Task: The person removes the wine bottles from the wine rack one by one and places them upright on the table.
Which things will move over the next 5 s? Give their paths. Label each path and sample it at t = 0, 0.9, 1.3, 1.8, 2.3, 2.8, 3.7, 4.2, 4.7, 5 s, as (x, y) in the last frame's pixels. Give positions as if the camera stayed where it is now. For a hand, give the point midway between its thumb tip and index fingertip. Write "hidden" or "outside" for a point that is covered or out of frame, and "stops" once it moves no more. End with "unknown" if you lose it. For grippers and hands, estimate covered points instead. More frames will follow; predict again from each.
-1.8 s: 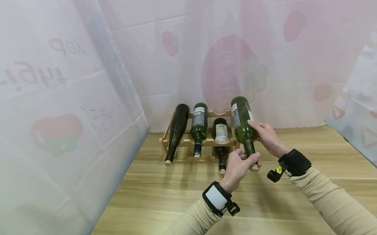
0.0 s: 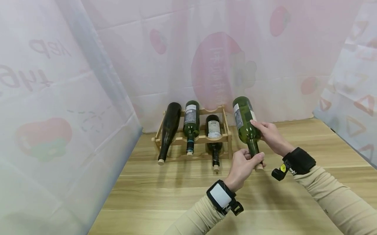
large green wine bottle: (247, 124) (253, 124) (255, 124) (258, 125) (260, 125) (262, 126) (266, 127) (268, 127) (270, 128) (271, 129)
left hand: (256, 153) (263, 154) (266, 154) (268, 155) (270, 155) (272, 155) (278, 157) (280, 159) (283, 160) (284, 160)
right hand: (245, 123) (252, 124) (254, 125) (257, 125) (259, 125) (261, 125) (265, 127) (267, 127) (269, 128) (270, 128)

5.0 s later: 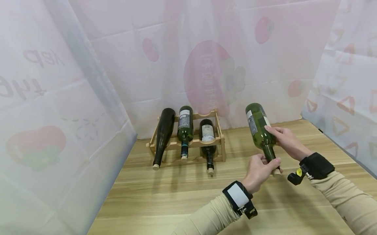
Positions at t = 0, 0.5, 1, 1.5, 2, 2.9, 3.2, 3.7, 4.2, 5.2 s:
large green wine bottle: (261, 130) (262, 131) (263, 130) (264, 128) (265, 127) (270, 128) (273, 126) (275, 125) (276, 125) (288, 125)
left hand: (274, 160) (273, 154) (275, 153) (273, 148) (256, 139) (258, 132) (259, 133) (262, 136) (264, 136) (277, 134)
right hand: (260, 129) (266, 128) (265, 143) (263, 140) (262, 135) (266, 126) (270, 120) (270, 112) (271, 110) (284, 105)

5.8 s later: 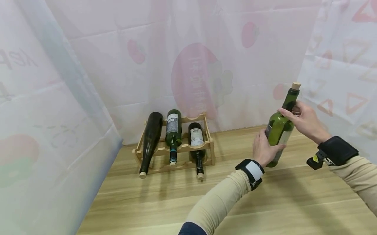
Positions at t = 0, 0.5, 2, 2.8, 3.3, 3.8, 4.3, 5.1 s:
left hand: (271, 136) (274, 136) (277, 138) (277, 140) stops
right hand: (277, 108) (280, 107) (280, 113) (278, 115) (278, 118) stops

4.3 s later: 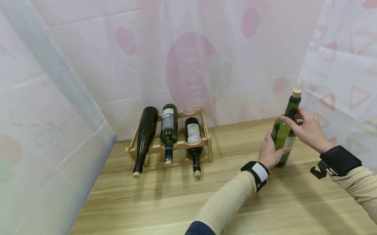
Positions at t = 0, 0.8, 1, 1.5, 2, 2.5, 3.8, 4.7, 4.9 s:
left hand: (277, 139) (277, 139) (277, 140) (271, 142) (257, 146) (247, 149) (226, 151) (215, 150) (213, 151)
right hand: (280, 115) (280, 115) (281, 116) (289, 121) (288, 144) (272, 152) (239, 145) (227, 145) (224, 145)

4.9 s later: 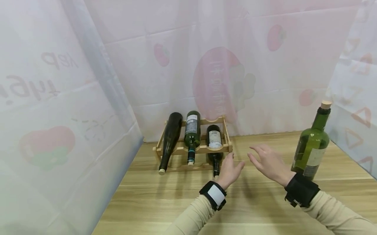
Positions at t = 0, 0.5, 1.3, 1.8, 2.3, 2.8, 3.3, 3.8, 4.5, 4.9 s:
left hand: (233, 156) (228, 158) (213, 160) (203, 163) (198, 164) (192, 155) (189, 151) (189, 151) (191, 149) (194, 150)
right hand: (244, 151) (235, 150) (223, 150) (224, 150) (224, 150) (224, 150) (224, 151) (223, 149) (208, 138) (201, 131)

